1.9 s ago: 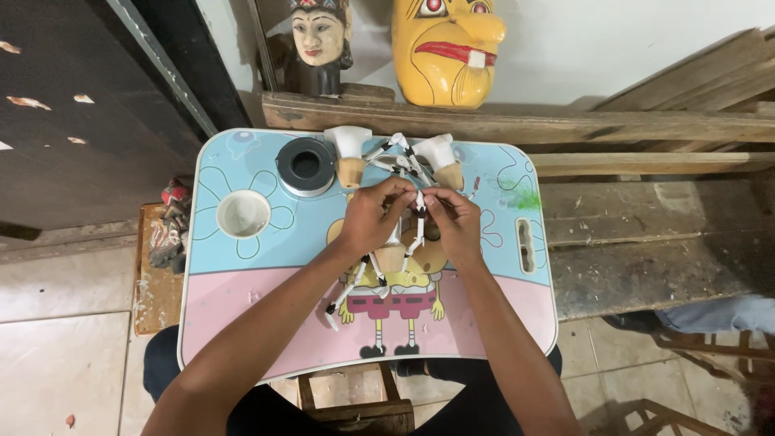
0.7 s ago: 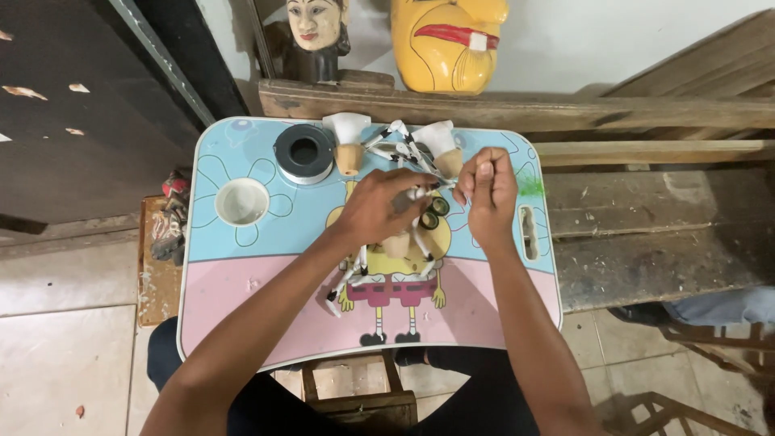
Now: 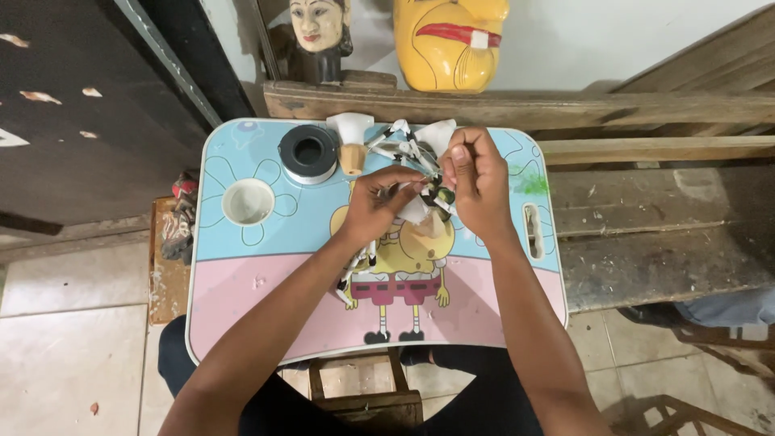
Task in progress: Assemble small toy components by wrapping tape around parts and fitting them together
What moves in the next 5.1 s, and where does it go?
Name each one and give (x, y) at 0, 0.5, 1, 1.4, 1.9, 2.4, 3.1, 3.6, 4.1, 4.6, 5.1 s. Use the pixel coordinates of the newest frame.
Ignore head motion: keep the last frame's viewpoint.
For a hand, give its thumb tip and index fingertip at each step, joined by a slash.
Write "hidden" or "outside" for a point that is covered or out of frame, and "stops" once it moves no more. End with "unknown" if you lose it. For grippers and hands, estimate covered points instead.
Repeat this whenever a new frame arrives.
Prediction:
left hand: (422, 185)/(428, 178) (419, 186)/(427, 180) (405, 172)/(403, 187) (417, 176)/(408, 196) (419, 197)/(417, 197) (417, 192)/(417, 187) (413, 192)/(412, 188) (405, 187)/(411, 187) stops
right hand: (459, 145)/(448, 152) (435, 176)/(430, 184) (430, 178)/(422, 183) (422, 191)/(415, 192) (441, 201)/(438, 198) (430, 169)/(423, 168) (428, 176)/(427, 169) (427, 177)/(426, 165) (430, 176)/(423, 167) (426, 179)/(421, 172) (425, 178)/(416, 175)

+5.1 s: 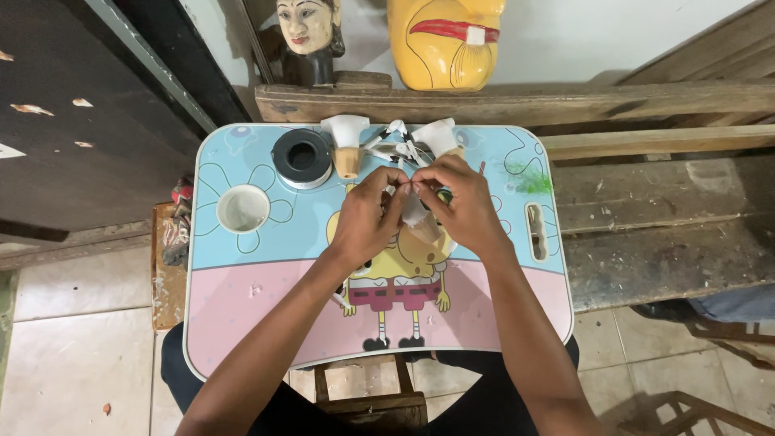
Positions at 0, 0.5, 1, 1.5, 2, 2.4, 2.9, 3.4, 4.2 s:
left hand: (402, 189)/(405, 188) (399, 187)/(403, 185) (401, 190)/(405, 189) (406, 193)/(407, 189) (393, 182)/(395, 185) (388, 178)/(397, 180) (384, 176)/(394, 177) (388, 177)/(396, 180) (371, 164)/(379, 165)
right hand: (422, 183)/(412, 179) (417, 180)/(411, 183) (416, 181)/(410, 183) (417, 184)/(411, 184) (423, 184)/(419, 184) (425, 188)/(424, 186) (427, 190)/(424, 190) (415, 191)/(415, 187) (409, 197)/(404, 184)

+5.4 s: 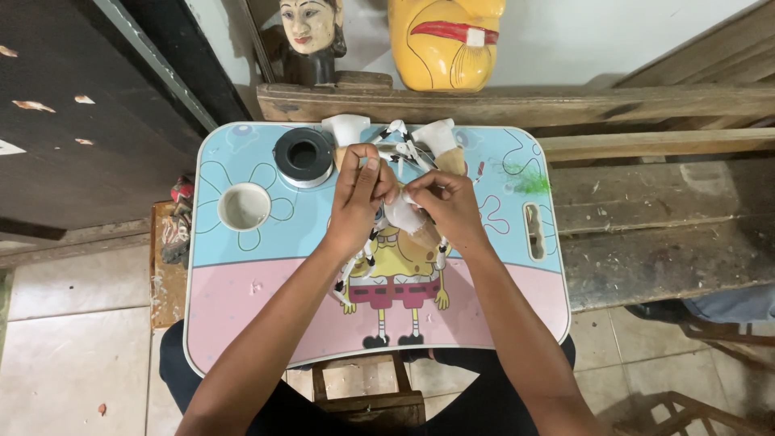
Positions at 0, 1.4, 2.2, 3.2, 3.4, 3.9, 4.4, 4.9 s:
white wooden puppet torso with jointed arms: (411, 219) (421, 224) (419, 218) (428, 190) (436, 188) (481, 183) (503, 166) (458, 170)
left hand: (369, 162)/(379, 160) (418, 190)/(426, 181) (420, 186)/(422, 181) (370, 157)/(376, 159) (369, 160)/(373, 161) (399, 176)/(402, 174) (402, 174)/(408, 174) (395, 171)/(402, 170)
right hand: (411, 193)/(404, 187) (442, 168)/(437, 169) (425, 184)/(425, 184) (435, 190)/(439, 161) (442, 184)/(449, 150) (505, 172)/(492, 135) (525, 146)/(507, 133) (472, 145)/(463, 142)

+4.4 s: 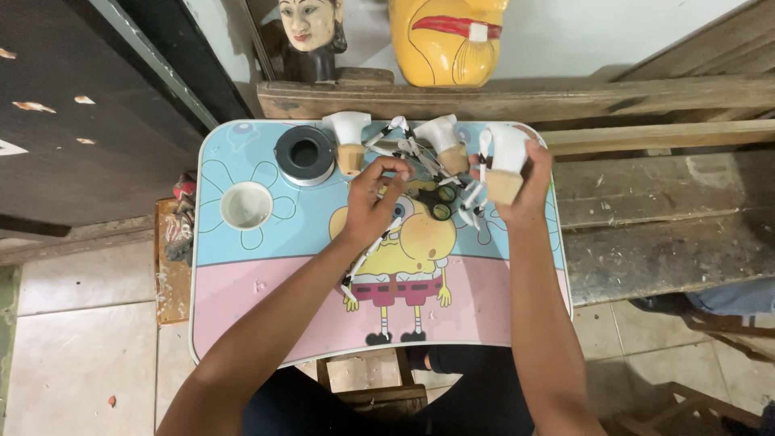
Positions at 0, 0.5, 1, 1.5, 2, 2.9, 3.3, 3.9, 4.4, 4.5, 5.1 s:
white wooden puppet torso with jointed arms: (505, 162) (459, 166) (485, 154) (471, 153) (468, 152) (470, 141) stops
white wooden puppet torso without arms: (443, 142) (443, 142) (421, 141) (414, 139) (415, 142) (415, 140) (409, 152) (427, 162) stops
left hand: (402, 171)/(409, 171) (396, 168)/(402, 167) (423, 190)/(435, 163) (417, 188)/(418, 188) (407, 179)/(409, 181) (388, 164)/(388, 158) (388, 162)/(392, 152) (388, 161)/(397, 157) (398, 167)/(400, 162) stops
right hand: (527, 141)/(509, 128) (473, 140)/(464, 137) (502, 133)/(496, 131) (479, 133)/(508, 115) (474, 141)/(488, 120) (411, 168)/(411, 152) (411, 172)/(427, 163) (416, 186)/(471, 119) (426, 173)/(437, 142) (428, 171)/(440, 140) (424, 172)/(446, 134)

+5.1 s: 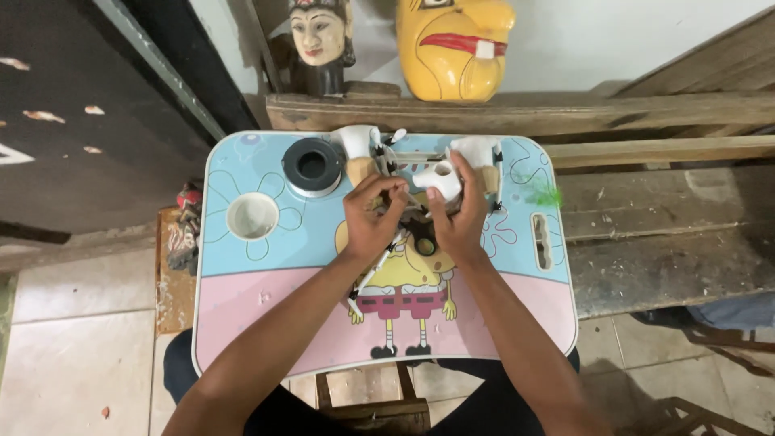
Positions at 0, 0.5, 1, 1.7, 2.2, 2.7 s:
left hand: (402, 184)/(409, 184) (401, 183)/(410, 187) (402, 182)/(410, 189) (415, 186)/(412, 171) (405, 179)/(412, 172) (409, 184)/(408, 159)

